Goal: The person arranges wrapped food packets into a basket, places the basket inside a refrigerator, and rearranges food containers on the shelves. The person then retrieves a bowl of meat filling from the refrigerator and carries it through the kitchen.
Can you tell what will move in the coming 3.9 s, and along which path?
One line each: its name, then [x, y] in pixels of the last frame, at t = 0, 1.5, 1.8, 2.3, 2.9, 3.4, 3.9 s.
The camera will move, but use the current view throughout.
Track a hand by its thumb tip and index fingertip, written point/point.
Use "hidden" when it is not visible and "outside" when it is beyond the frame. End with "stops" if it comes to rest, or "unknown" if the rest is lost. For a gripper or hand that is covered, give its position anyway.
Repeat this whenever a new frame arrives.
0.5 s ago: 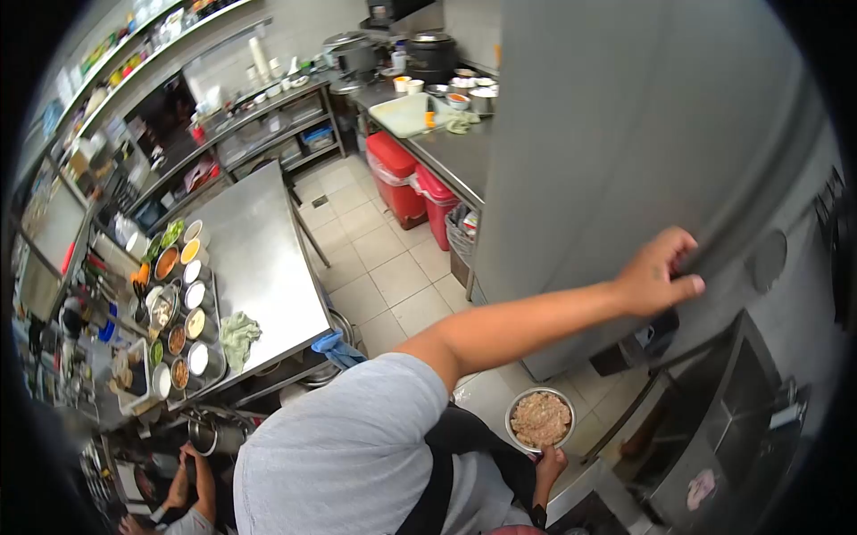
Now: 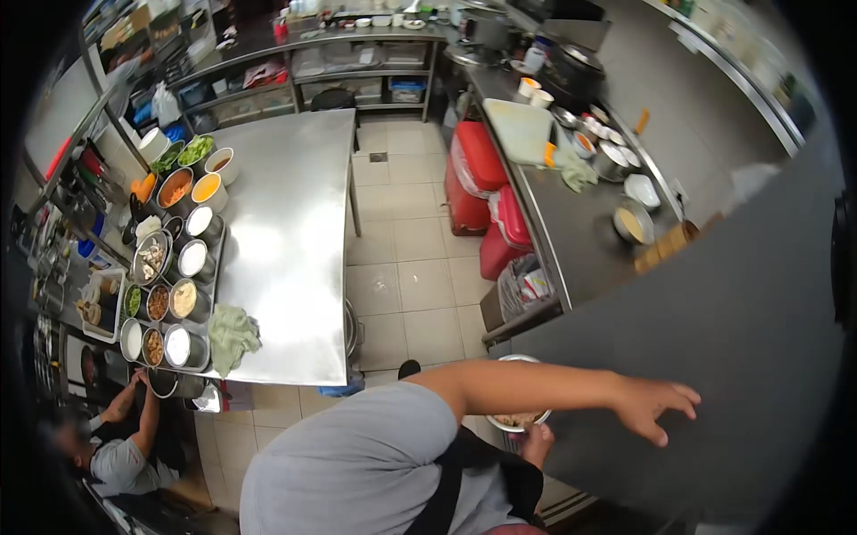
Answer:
metal bowl of meat filling: [518, 407] [484, 154] [438, 105] [344, 82] [325, 72] [294, 78] [284, 65]
left hand: [657, 442]/[691, 411] [464, 137]/[475, 148] [414, 97]/[424, 105] [325, 83]/[333, 85] [313, 73]/[313, 76] [284, 79]/[284, 83] [275, 66]/[275, 70]
right hand: [529, 424]/[525, 419] [511, 162]/[504, 166] [465, 106]/[460, 112] [398, 70]/[398, 75] [385, 50]/[388, 52] [346, 35]/[345, 37] [325, 2]/[325, 4]

